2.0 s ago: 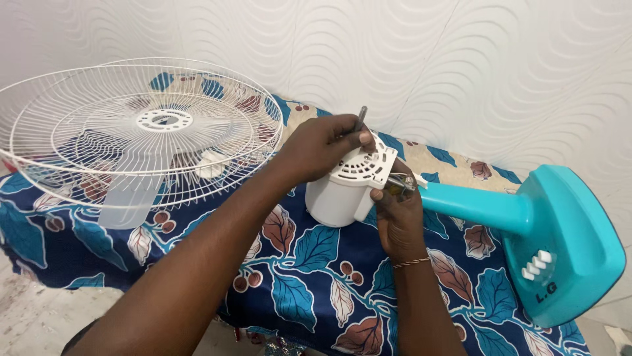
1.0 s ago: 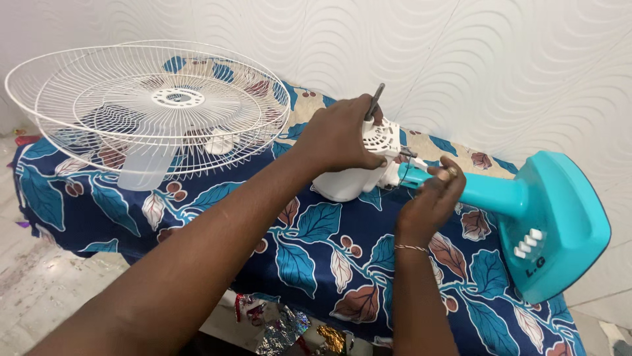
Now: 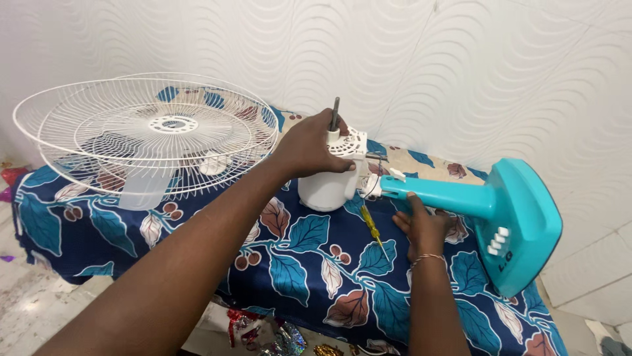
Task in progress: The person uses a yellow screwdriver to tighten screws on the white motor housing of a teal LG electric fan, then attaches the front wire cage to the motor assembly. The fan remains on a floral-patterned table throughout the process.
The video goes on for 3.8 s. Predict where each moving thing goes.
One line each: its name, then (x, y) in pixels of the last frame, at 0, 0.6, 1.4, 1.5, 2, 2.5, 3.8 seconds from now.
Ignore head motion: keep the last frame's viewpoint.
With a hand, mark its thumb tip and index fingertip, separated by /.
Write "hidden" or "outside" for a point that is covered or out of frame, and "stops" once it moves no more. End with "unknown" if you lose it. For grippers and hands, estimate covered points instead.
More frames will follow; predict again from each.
teal LG fan base: (502, 214) (512, 211) (500, 180) (498, 175) (502, 175) (512, 188) (517, 190)
white fan motor housing: (332, 172) (330, 165) (328, 162) (328, 161) (330, 159) (333, 159) (338, 161)
right hand: (410, 196)/(418, 199) (423, 189)/(425, 183) (448, 188)/(421, 170) (447, 186)/(417, 170) (446, 179)/(418, 165) (437, 179)/(426, 168) (432, 178)/(426, 171)

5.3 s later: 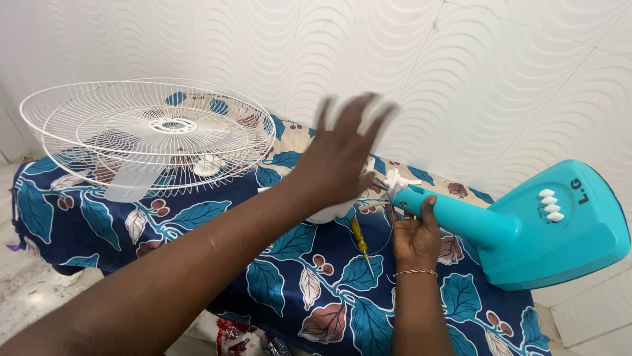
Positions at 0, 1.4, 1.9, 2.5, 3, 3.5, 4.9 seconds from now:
left hand: (376, 177)/(392, 105) (386, 180)/(380, 166) (380, 154)/(372, 144) (373, 149)/(371, 137) (378, 155)/(375, 153) (381, 179)/(369, 172) (386, 217)/(378, 206)

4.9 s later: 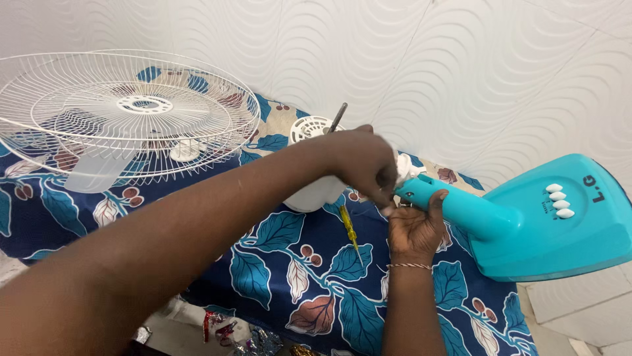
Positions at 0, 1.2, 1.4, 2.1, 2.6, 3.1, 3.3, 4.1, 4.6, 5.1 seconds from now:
teal LG fan base: (526, 218) (523, 209) (526, 215) (526, 212) (522, 216) (519, 212) (518, 213) (518, 215) (509, 213) (502, 205)
white fan motor housing: (314, 168) (321, 157) (318, 158) (310, 160) (308, 161) (309, 163) (309, 163) (310, 162) stops
left hand: (381, 213)/(373, 199) (366, 195)/(354, 191) (364, 198)/(357, 192) (375, 185)/(375, 166) (369, 164)/(379, 150) (365, 178)/(378, 162) (373, 182)/(378, 163) (368, 176)/(384, 158) (372, 173)/(384, 157) (380, 178)/(383, 166)
right hand: (443, 194)/(431, 175) (441, 189)/(422, 177) (443, 191)/(426, 176) (443, 193)/(424, 177) (431, 194)/(420, 175) (425, 196)/(417, 184) (425, 197)/(417, 184) (423, 200)/(417, 186) (412, 199)/(406, 187) (403, 195)/(393, 184)

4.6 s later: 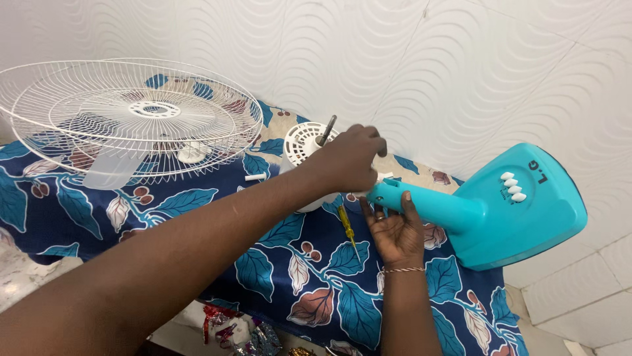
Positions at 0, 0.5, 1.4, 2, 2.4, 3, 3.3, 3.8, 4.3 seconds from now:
teal LG fan base: (492, 207) (486, 201) (482, 203) (483, 201) (482, 199) (480, 199) (485, 199) stops
left hand: (368, 172)/(379, 157) (376, 177)/(379, 166) (333, 151)/(345, 130) (381, 184)/(379, 183) (367, 167)/(374, 171) (381, 176)/(383, 169) (381, 179)/(384, 171) (378, 181)/(376, 167) (379, 181)/(376, 167)
right hand: (405, 196)/(399, 186) (397, 192)/(387, 184) (427, 196)/(415, 189) (427, 196)/(417, 187) (426, 194)/(414, 185) (445, 203)/(437, 203) (401, 153)/(397, 148) (379, 174)/(376, 169) (371, 167)/(378, 170)

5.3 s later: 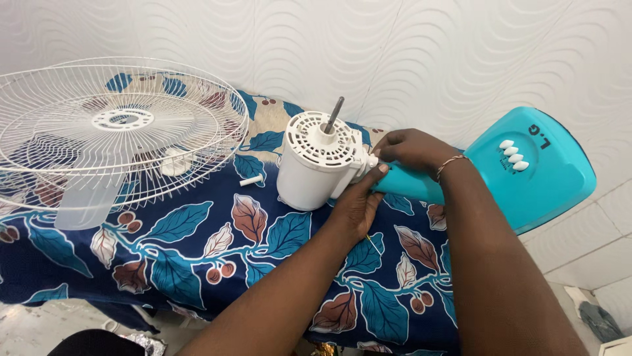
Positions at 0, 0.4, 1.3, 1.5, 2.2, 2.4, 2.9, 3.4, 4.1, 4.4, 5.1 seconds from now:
teal LG fan base: (503, 174) (501, 177) (504, 178) (506, 175) (498, 173) (500, 174) (499, 174) (502, 176) (500, 177) (501, 179) (516, 193)
left hand: (383, 170)/(378, 155) (382, 170)/(377, 155) (384, 170)/(379, 155) (383, 169)/(379, 157) (380, 165)/(381, 158) (380, 166)/(381, 157) (378, 168)/(384, 161) (379, 169)/(381, 162) (378, 170)/(380, 162) (378, 173)/(378, 164) (322, 234)/(296, 227)
right hand: (381, 157)/(377, 156) (371, 157)/(374, 155) (372, 154)/(376, 153) (374, 148)/(379, 153) (377, 149)/(380, 151) (379, 149)/(376, 150) (385, 146)/(381, 138) (386, 151)/(376, 138) (384, 155)/(378, 147) (387, 167)/(378, 155) (380, 203)/(379, 155)

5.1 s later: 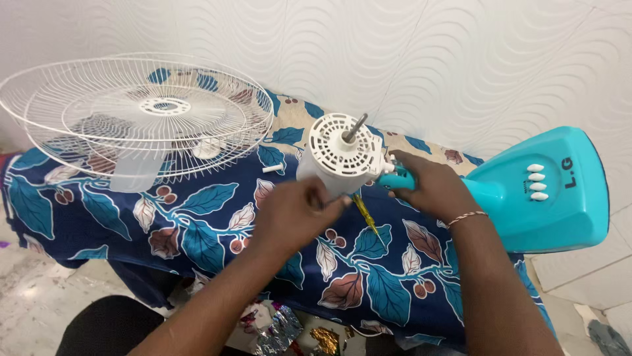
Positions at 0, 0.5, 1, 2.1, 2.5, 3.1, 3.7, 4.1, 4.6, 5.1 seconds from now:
teal LG fan base: (513, 192) (534, 277) (530, 286) (534, 282) (533, 282) (530, 277) (527, 277) (548, 279) stops
white fan motor housing: (338, 158) (334, 200) (323, 204) (327, 208) stops
left hand: (340, 214)/(316, 209) (313, 246)/(309, 187) (297, 253)/(305, 202) (389, 202)/(393, 196) (386, 205)/(401, 190) (383, 198)/(383, 186) (373, 228)/(371, 204) (381, 208)/(386, 163) (383, 200)/(387, 170) (387, 203)/(387, 174)
right hand: (392, 195)/(394, 152) (394, 230)/(398, 189) (391, 236)/(392, 203) (417, 224)/(411, 197) (421, 227)/(417, 194) (429, 224)/(426, 188) (396, 212)/(395, 195) (403, 214)/(389, 192) (402, 196)/(411, 186) (392, 206)/(397, 199)

